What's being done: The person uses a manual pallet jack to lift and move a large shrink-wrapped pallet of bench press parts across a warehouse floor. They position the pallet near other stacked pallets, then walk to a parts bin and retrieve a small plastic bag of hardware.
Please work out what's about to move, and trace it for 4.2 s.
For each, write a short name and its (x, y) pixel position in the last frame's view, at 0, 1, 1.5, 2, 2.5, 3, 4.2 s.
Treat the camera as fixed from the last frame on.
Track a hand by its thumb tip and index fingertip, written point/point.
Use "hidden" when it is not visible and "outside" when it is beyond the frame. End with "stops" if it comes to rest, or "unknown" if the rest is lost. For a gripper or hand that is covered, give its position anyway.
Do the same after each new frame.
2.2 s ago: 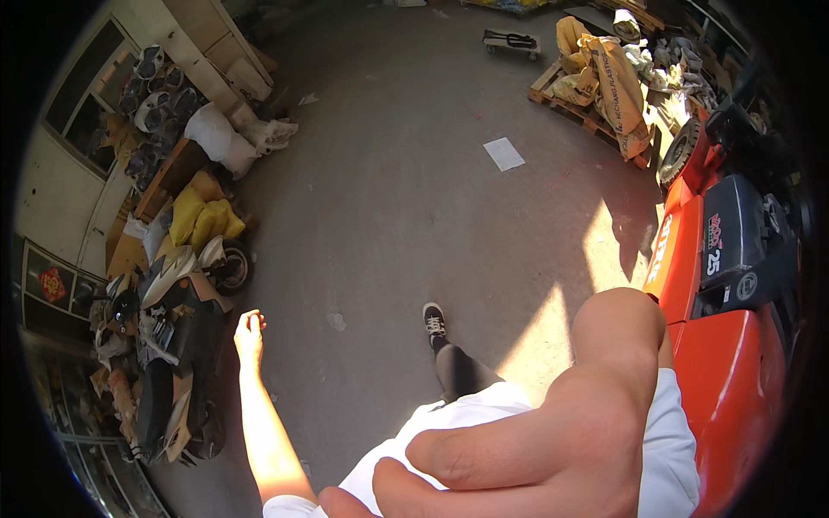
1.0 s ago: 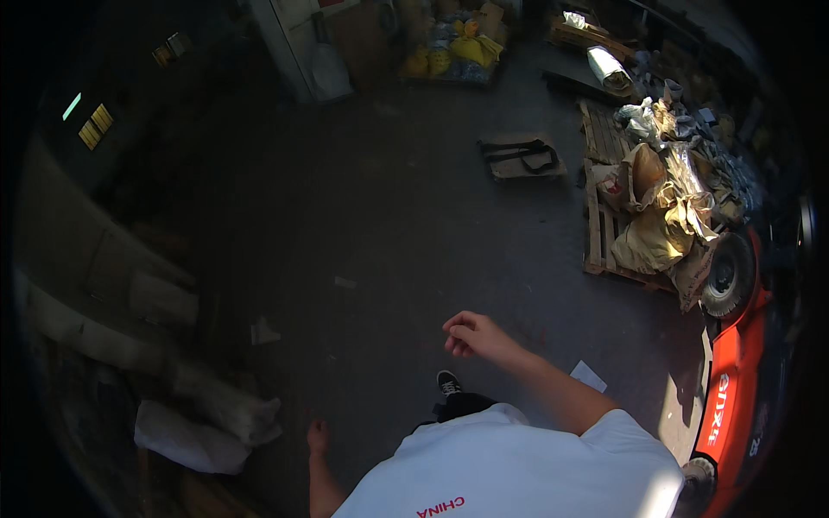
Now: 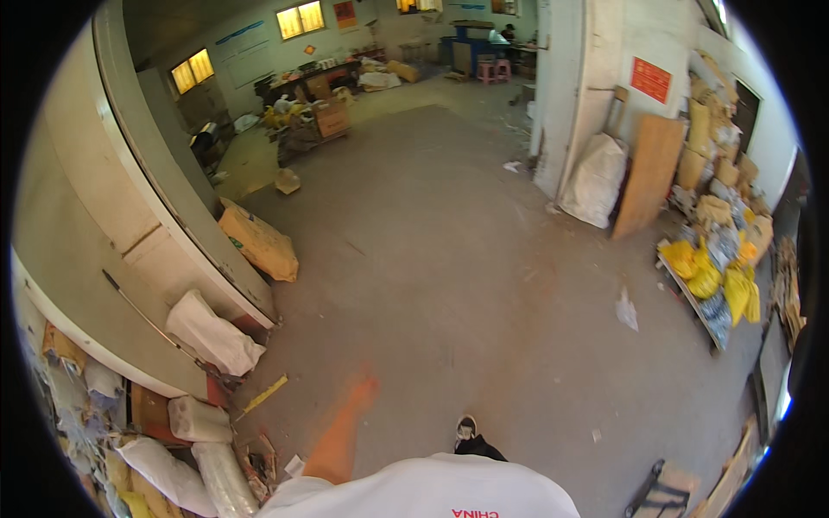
left hand: (376, 390)/(375, 387) (406, 168)/(405, 173) (393, 175)/(391, 178) (414, 104)/(413, 107) (418, 103)/(418, 104) (447, 74)/(448, 75) (482, 58)/(483, 59)
right hand: (551, 494)/(548, 500) (518, 216)/(520, 220) (471, 120)/(471, 123) (485, 124)/(487, 128) (490, 102)/(491, 103) (488, 97)/(489, 99) (503, 80)/(503, 81)

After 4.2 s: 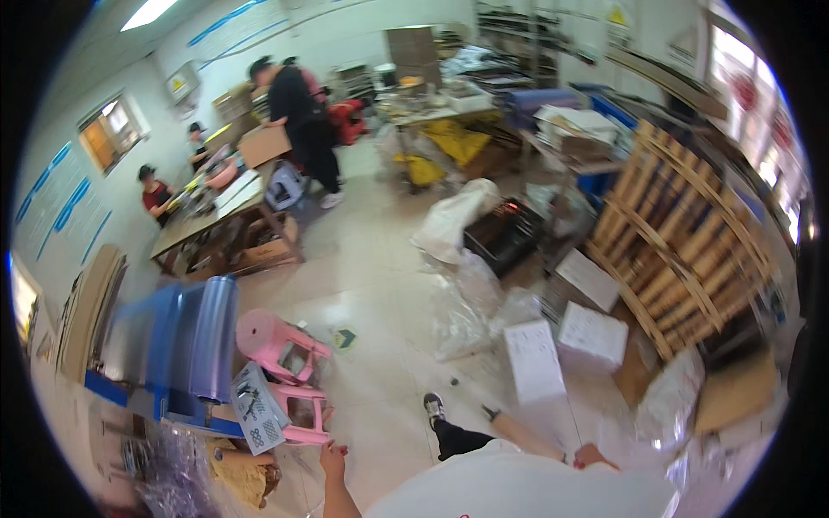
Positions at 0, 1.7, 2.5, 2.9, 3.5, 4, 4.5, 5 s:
left hand: (338, 450)/(339, 446) (378, 324)/(377, 333) (390, 304)/(402, 305) (368, 375)/(374, 378) (467, 446)/(469, 439) outside outside unknown
right hand: (575, 459)/(578, 459) (281, 211)/(281, 213) (323, 226)/(323, 226) (317, 305)/(320, 310) (321, 511)/(328, 513) (245, 448)/(249, 446) outside outside

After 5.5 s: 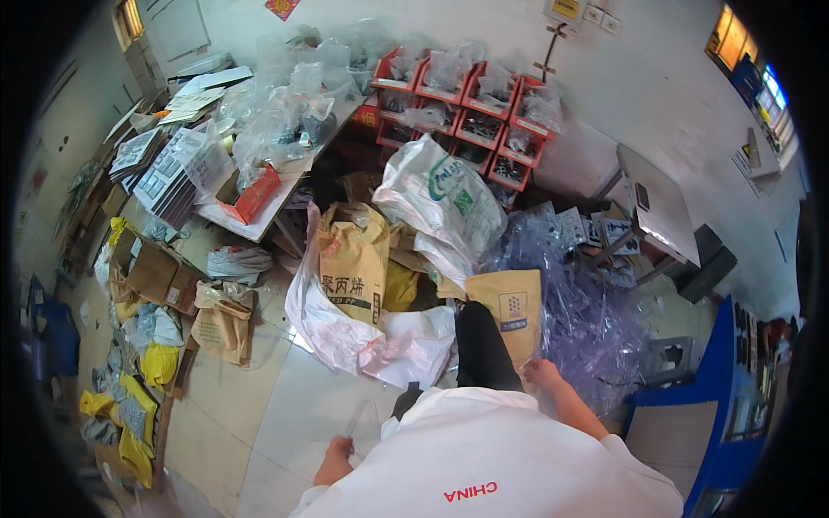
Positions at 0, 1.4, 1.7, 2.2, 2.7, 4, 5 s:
clear plastic bag of metal hardware: (523, 140) (528, 150) (532, 154) (517, 148) (518, 143) (541, 161) (483, 173)
left hand: (353, 435)/(354, 442) (456, 387)/(460, 390) (452, 387)/(457, 391) (457, 387)/(461, 392) (464, 374)/(467, 383) (459, 379)/(459, 382) (493, 214)/(481, 206)
right hand: (528, 374)/(527, 372) (546, 139)/(545, 136) (551, 145)/(547, 145) (516, 146)/(525, 134) (519, 136)/(520, 134) (554, 158)/(546, 157) (495, 196)/(487, 183)

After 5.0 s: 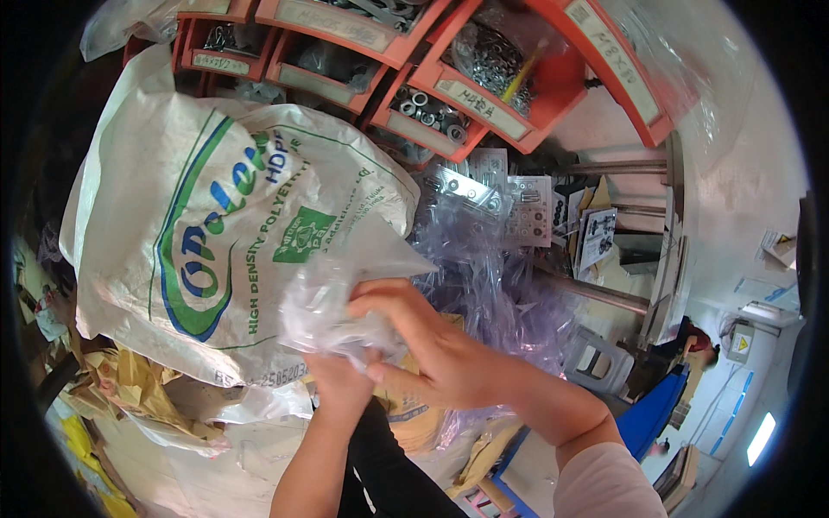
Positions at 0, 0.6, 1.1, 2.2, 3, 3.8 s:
clear plastic bag of metal hardware: (339, 308) (329, 367) (308, 370) (301, 377) (301, 366) (298, 367)
small plastic bag of tiny washers: (521, 28) (544, 35) (550, 36) (566, 45) (527, 32) (545, 41)
left hand: (382, 331)/(348, 292) (341, 386)/(312, 364) (318, 382)/(298, 368) (308, 389)/(283, 373) (312, 379)/(289, 362) (314, 382)/(275, 356)
right hand: (391, 342)/(366, 287) (560, 44)/(563, 38) (558, 61)/(567, 64) (578, 48)/(593, 44) (544, 27)/(548, 24) (572, 50)/(577, 38)

